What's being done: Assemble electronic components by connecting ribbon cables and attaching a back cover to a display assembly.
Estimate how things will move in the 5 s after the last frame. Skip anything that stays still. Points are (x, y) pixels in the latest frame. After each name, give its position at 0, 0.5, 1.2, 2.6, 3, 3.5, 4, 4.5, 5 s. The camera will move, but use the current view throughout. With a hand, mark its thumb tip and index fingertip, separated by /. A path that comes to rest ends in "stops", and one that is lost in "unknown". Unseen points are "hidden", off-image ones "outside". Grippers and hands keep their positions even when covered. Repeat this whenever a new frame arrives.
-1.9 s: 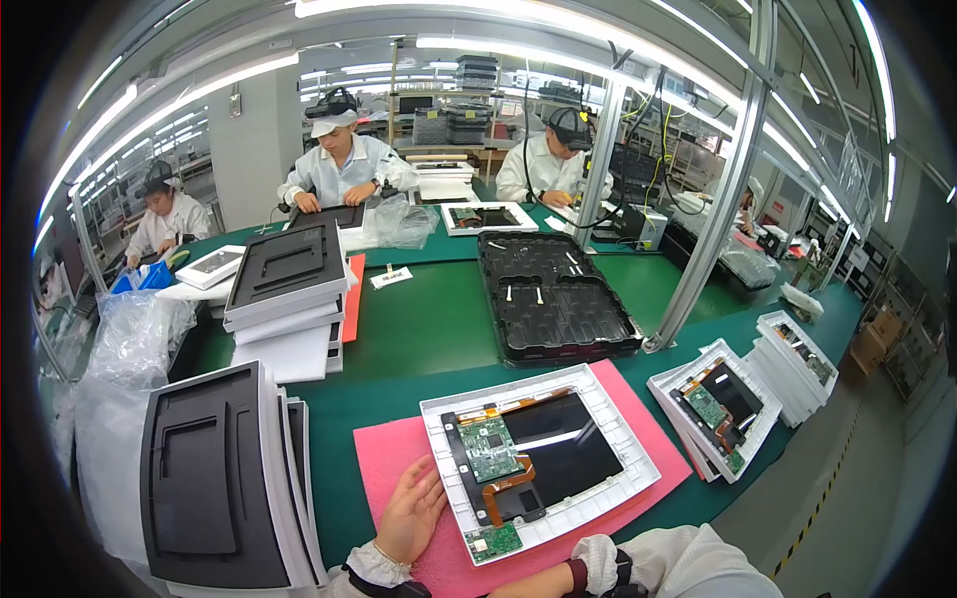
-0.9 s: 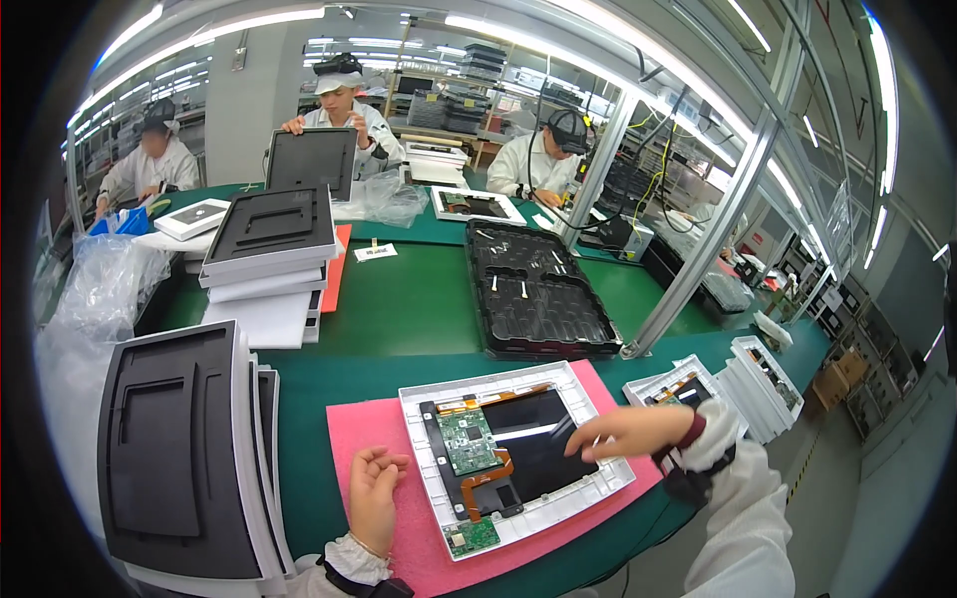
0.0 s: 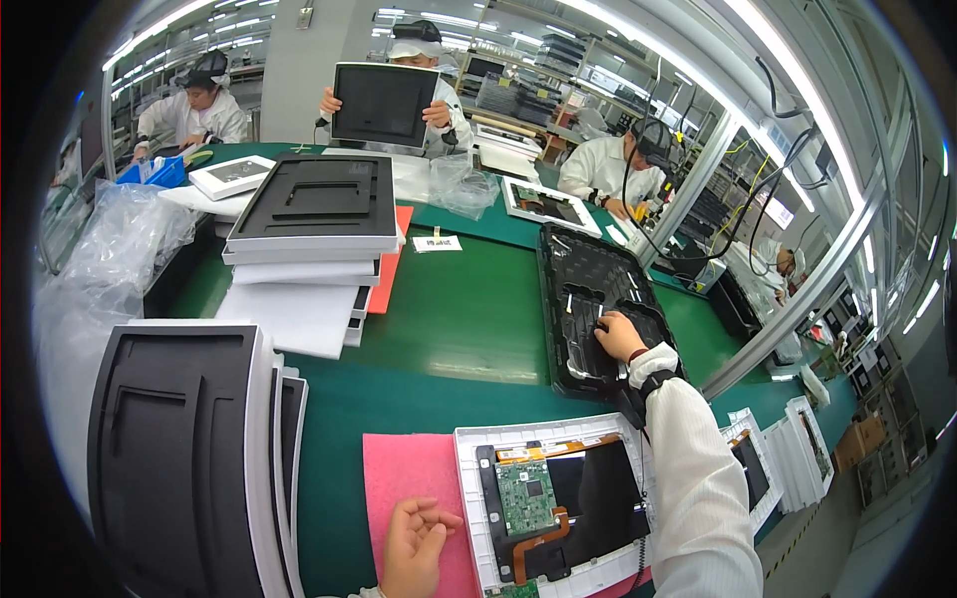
short white ribbon cable with blue ends: (600, 314) (599, 325) (596, 341) (505, 579) (509, 584) (562, 556) (578, 529) (574, 545) (578, 532)
left hand: (441, 524)/(437, 500) (435, 526)/(435, 504) (422, 519)/(424, 500) (500, 577)/(490, 579) (507, 586)/(498, 582) (498, 574)/(491, 574) (481, 566)/(479, 567) (478, 554)/(481, 559) (470, 537)/(481, 547)
right hand: (594, 333)/(597, 324) (595, 334)/(598, 331) (601, 344)/(594, 336) (505, 596)/(501, 562) (509, 592)/(505, 564) (554, 563)/(559, 538) (567, 540)/(561, 532) (557, 550)/(551, 547) (561, 528)/(562, 508)

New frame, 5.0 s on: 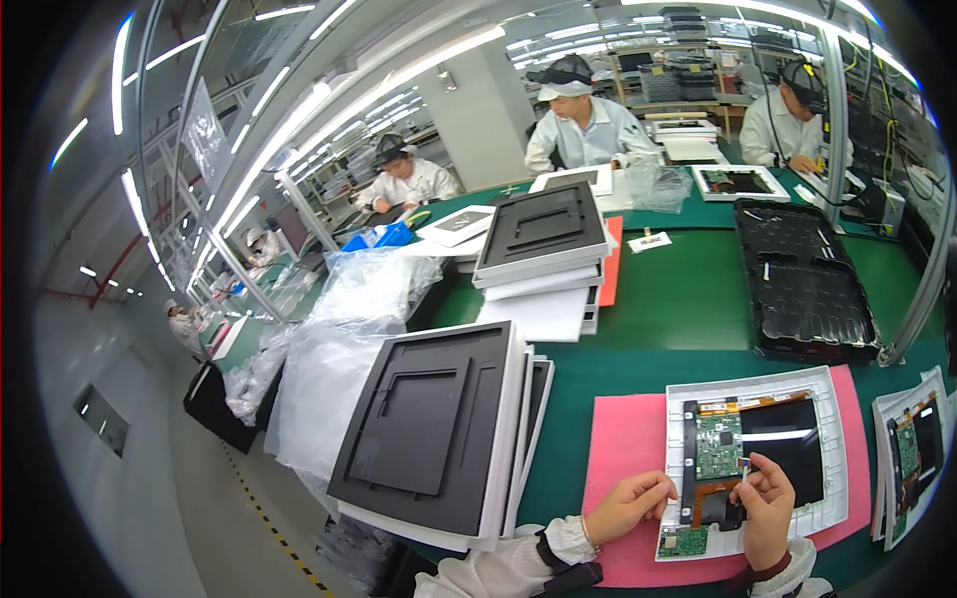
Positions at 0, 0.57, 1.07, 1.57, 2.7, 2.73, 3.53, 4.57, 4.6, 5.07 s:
short white ribbon cable with blue ends: (745, 472) (745, 479) (749, 477) (750, 475) (732, 470) (732, 470) (731, 483) (729, 491) stops
left hand: (666, 483)/(674, 495) (674, 483)/(678, 499) (679, 480)/(679, 498) (679, 477)/(680, 495) (650, 474)/(656, 493) stops
right hand: (742, 481)/(748, 462) (748, 483)/(744, 482) (753, 483)/(748, 484) (751, 482)/(748, 481) (720, 491)/(716, 487) (719, 492)/(716, 487) (726, 490)/(724, 492) stops

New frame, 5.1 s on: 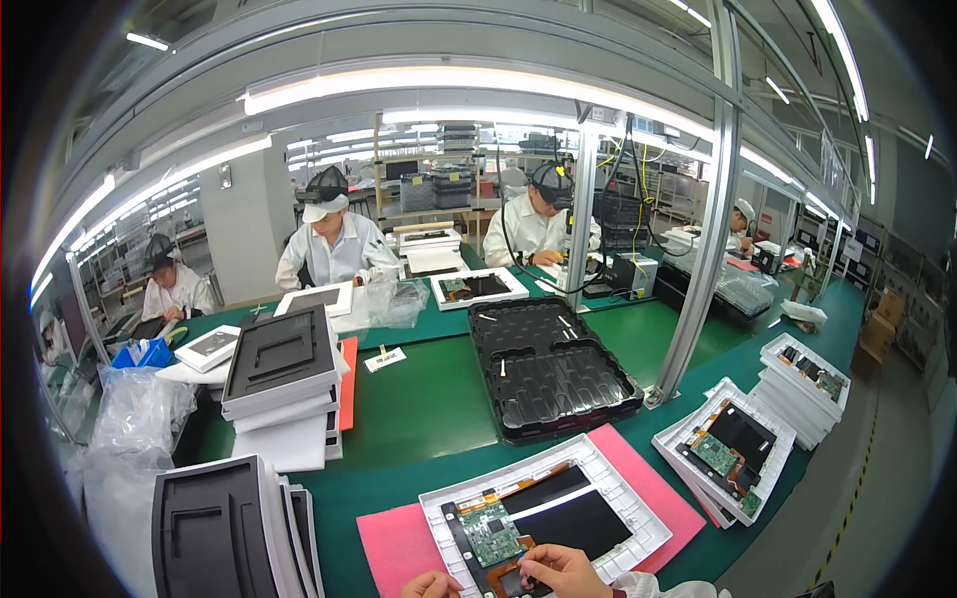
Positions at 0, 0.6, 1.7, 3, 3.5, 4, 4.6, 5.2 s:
left hand: (440, 576)/(458, 587) (441, 578)/(458, 592) (440, 574)/(459, 587) (505, 581)/(504, 547) (502, 580)/(508, 553) (509, 580)/(511, 553) (508, 574)/(506, 546) (503, 570)/(502, 550)
right hand: (523, 562)/(519, 566) (527, 564)/(527, 553) (534, 557)/(551, 541) (526, 561)/(536, 547) stops

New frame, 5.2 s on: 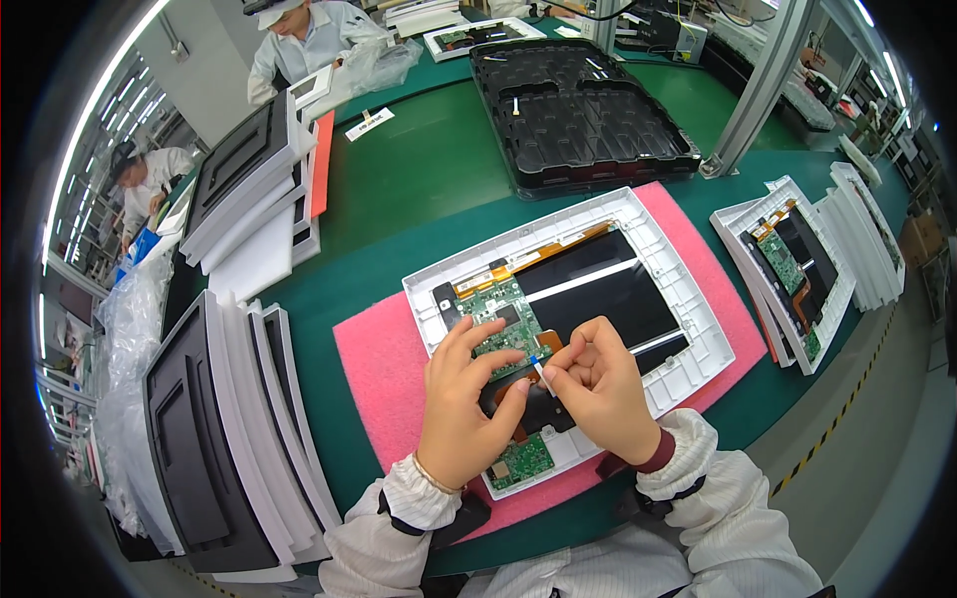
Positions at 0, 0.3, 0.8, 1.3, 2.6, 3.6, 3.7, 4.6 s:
short white ribbon cable with blue ends: (541, 374) (539, 385) (533, 402) (531, 398) (526, 404) (528, 418) (528, 419) (529, 411)
left hand: (521, 389)/(520, 357) (539, 405)/(533, 384) (541, 422)/(540, 398) (530, 406)/(530, 393) (532, 416)/(533, 398) (534, 433)/(534, 411) (533, 432)/(532, 411) (517, 422)/(519, 401)
right hand: (550, 371)/(570, 352) (550, 380)/(575, 367) (547, 411)/(565, 384) (540, 416)/(552, 392) (538, 420)/(540, 393) (547, 422)/(544, 394) (545, 421)/(544, 394) (540, 415)/(534, 400)

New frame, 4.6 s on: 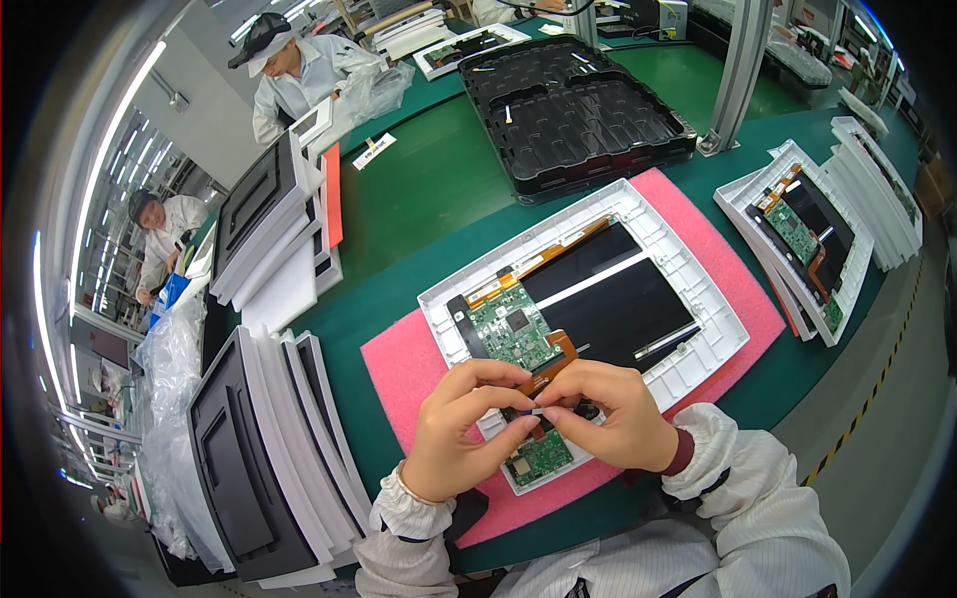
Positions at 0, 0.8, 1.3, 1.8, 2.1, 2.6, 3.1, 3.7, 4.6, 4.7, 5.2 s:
short white ribbon cable with blue ends: (540, 411) (552, 411) (550, 409) (565, 388) (575, 360) (645, 369) (597, 430) (582, 420) stops
white-framed display assembly with green circuit boards: (577, 318) (577, 318) (577, 318) (577, 318) (577, 317) (579, 347) (581, 356) stops
left hand: (530, 422)/(528, 402) (527, 426)/(527, 406) (525, 418)/(527, 395) (464, 366)/(455, 332) (451, 363)/(431, 317) (457, 419)/(443, 367) (517, 416)/(513, 369) (514, 408)/(517, 374) (519, 409)/(514, 371) stops
right hand: (551, 414)/(544, 400) (550, 420)/(546, 404) (550, 416)/(549, 403) (566, 396)/(567, 383) (580, 370)/(578, 360) (649, 374)/(654, 365) (603, 435)/(608, 429) (588, 423)/(591, 420) unknown

